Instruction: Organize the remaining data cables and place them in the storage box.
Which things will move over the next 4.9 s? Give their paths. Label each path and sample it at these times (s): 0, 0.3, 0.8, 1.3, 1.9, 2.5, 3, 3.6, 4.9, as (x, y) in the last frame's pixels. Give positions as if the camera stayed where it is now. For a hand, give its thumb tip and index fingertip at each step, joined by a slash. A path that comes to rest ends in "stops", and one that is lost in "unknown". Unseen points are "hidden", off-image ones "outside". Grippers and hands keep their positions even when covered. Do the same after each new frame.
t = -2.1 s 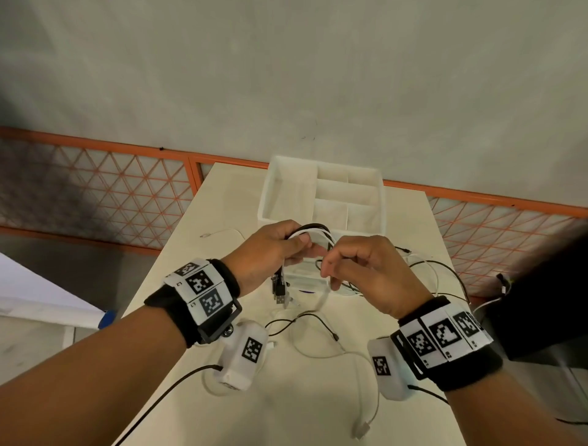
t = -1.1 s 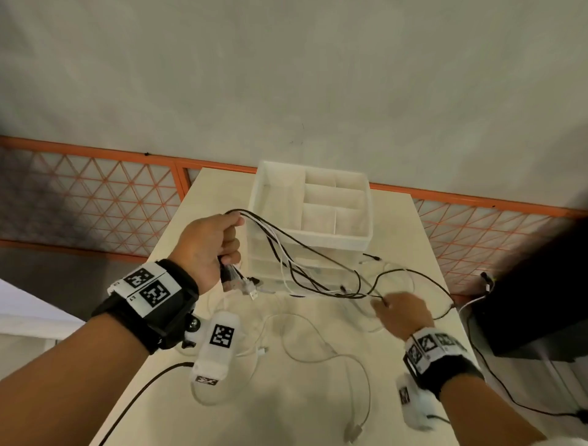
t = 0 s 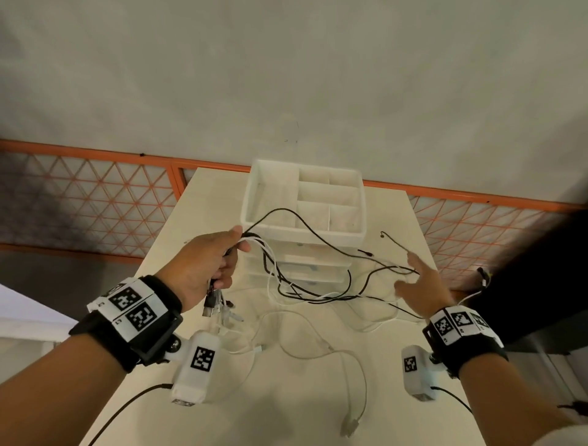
bundle of black and white data cables: (294, 271) (293, 283) (301, 298) (307, 296) (283, 274) (287, 264) (286, 276) (295, 277) (301, 293)
white data cable: (331, 351) (331, 351) (331, 351) (320, 345) (282, 286) (314, 260) (326, 255) (363, 270) hidden
left hand: (241, 224)/(249, 249) (267, 251)/(272, 270) (243, 327)/(252, 337) (259, 307)/(251, 315) (285, 267)/(287, 284) (257, 244)/(255, 260) (236, 251)/(234, 268) (245, 250)/(242, 268) (247, 301)/(243, 312)
right hand: (399, 286)/(407, 254) (344, 274)/(347, 243) (327, 291)/(325, 278) (338, 349)/(327, 346) (296, 276)/(291, 274) (326, 252)/(308, 251) (367, 230)/(370, 254) (398, 227)/(403, 223) (280, 341)/(278, 313)

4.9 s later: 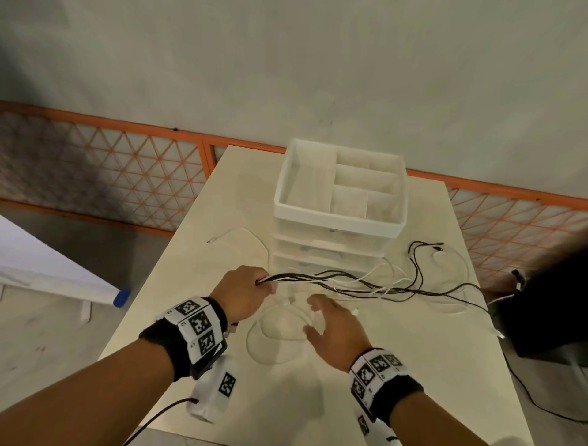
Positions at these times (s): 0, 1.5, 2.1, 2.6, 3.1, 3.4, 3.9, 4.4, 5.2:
bundle of black and white data cables: (331, 280) (324, 271) (343, 255) (337, 251) (340, 275) (335, 270) (330, 285) (336, 291) (315, 264)
white data cable: (277, 333) (402, 252) (356, 204) (400, 259) (452, 222) hidden hidden hidden hidden
white data cable: (253, 237) (253, 237) (253, 237) (253, 237) (253, 237) (253, 237) (253, 237) (296, 367) (302, 274)
left hand: (276, 283)/(271, 294) (271, 255)/(273, 264) (316, 236)/(321, 247) (303, 231)/(296, 242) (298, 234)/(287, 259) (286, 246)/(285, 264) (289, 282)/(289, 303) (276, 272)/(267, 286) (302, 258)/(299, 271)
right hand: (305, 326)/(305, 298) (412, 234)/(390, 228) (398, 183)/(381, 170) (433, 232)/(424, 226) (456, 210)/(465, 207) (402, 298)/(396, 263) (345, 286)/(345, 270) (297, 313)/(313, 296) (310, 278)/(312, 290)

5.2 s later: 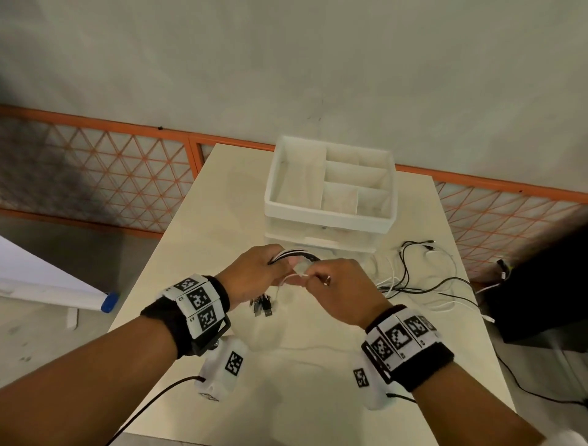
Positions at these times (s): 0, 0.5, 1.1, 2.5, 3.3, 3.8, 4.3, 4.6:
bundle of black and white data cables: (308, 262) (321, 251) (324, 262) (325, 255) (319, 271) (316, 272) (318, 269) (322, 270)
white data cable: (296, 274) (367, 254) hidden hidden hidden hidden hidden hidden
left hand: (295, 256)/(292, 269) (294, 230)/(282, 240) (287, 244)/(272, 254) (281, 208)/(314, 247) (324, 242)/(312, 255) (319, 257)/(315, 260) (297, 230)/(311, 249) (306, 257)/(304, 249)
right hand: (303, 276)/(306, 288) (410, 268)/(411, 289) (407, 283)/(399, 278) (323, 250)/(310, 228) (305, 270)/(312, 261) (307, 269)/(318, 258) (326, 247)/(316, 253) (328, 247)/(320, 255)

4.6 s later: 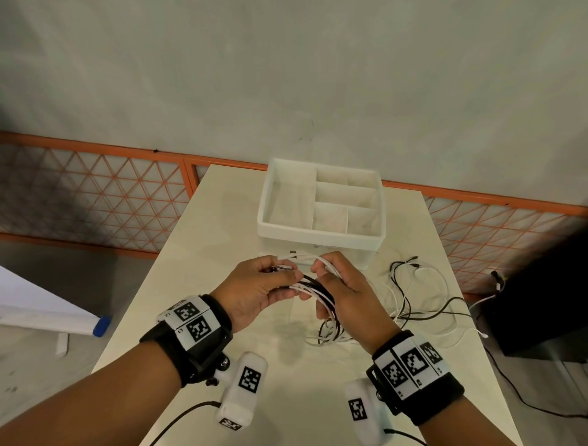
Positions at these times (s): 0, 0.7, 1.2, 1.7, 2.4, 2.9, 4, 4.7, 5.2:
bundle of black and white data cables: (314, 290) (314, 286) (313, 291) (305, 293) (316, 306) (311, 303) (310, 304) (313, 300) (315, 301)
left hand: (298, 276)/(297, 269) (297, 271)/(301, 273) (300, 289)/(304, 291) (273, 267)/(298, 275) (307, 277)/(307, 284) (303, 277)/(306, 283) (299, 271)/(307, 289) (299, 271)/(299, 285) (302, 265)/(304, 284)
right hand: (320, 267)/(312, 274) (300, 298)/(307, 272) (293, 305)/(305, 285) (310, 275)/(292, 277) (310, 284)/(293, 284) (310, 278)/(296, 268) (299, 297)/(293, 285) (303, 319)/(310, 289) (309, 335)/(317, 336)

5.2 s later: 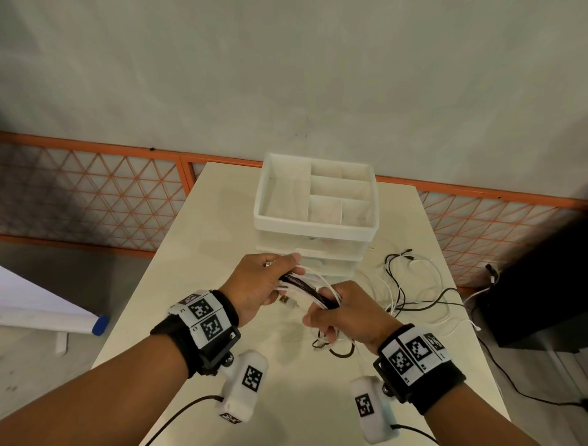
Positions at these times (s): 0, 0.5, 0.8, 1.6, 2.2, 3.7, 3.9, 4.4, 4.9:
bundle of black and white data cables: (311, 290) (308, 291) (309, 297) (310, 302) (314, 298) (336, 228) (331, 211) (347, 231) (329, 240)
left hand: (298, 255)/(300, 274) (299, 261)/(309, 287) (308, 271)/(301, 291) (309, 268)/(304, 295) (315, 287)/(300, 278) (301, 178)/(287, 215) (270, 146)/(260, 177) (286, 172)/(254, 204) (262, 148)/(243, 190)
right hand: (305, 322)/(313, 323) (295, 300)/(299, 306) (289, 310)/(294, 309) (308, 286)/(298, 287) (308, 295)/(319, 296) (413, 236)/(407, 231) (414, 234)/(426, 256) (433, 225)/(420, 229) (424, 271)/(412, 263)

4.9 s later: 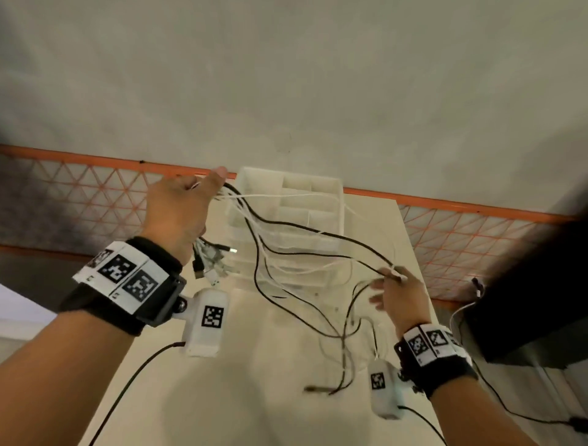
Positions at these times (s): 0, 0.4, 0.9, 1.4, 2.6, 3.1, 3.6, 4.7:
bundle of black and white data cables: (289, 248) (264, 218) (260, 232) (251, 216) (273, 223) (275, 232) (264, 231) (265, 235)
left hand: (219, 162)/(199, 200) (170, 121)/(156, 159) (203, 153)/(186, 182) (237, 148)/(201, 178) (191, 142)/(200, 172) (209, 155)/(229, 173) (184, 137)/(212, 153) (270, 171)/(261, 209)
right hand: (387, 280)/(376, 272) (382, 299)/(376, 302) (356, 306)/(387, 270) (273, 243)/(270, 251) (397, 260)/(398, 243) (376, 287)/(368, 301) (357, 334)/(372, 314) (260, 226)/(260, 201)

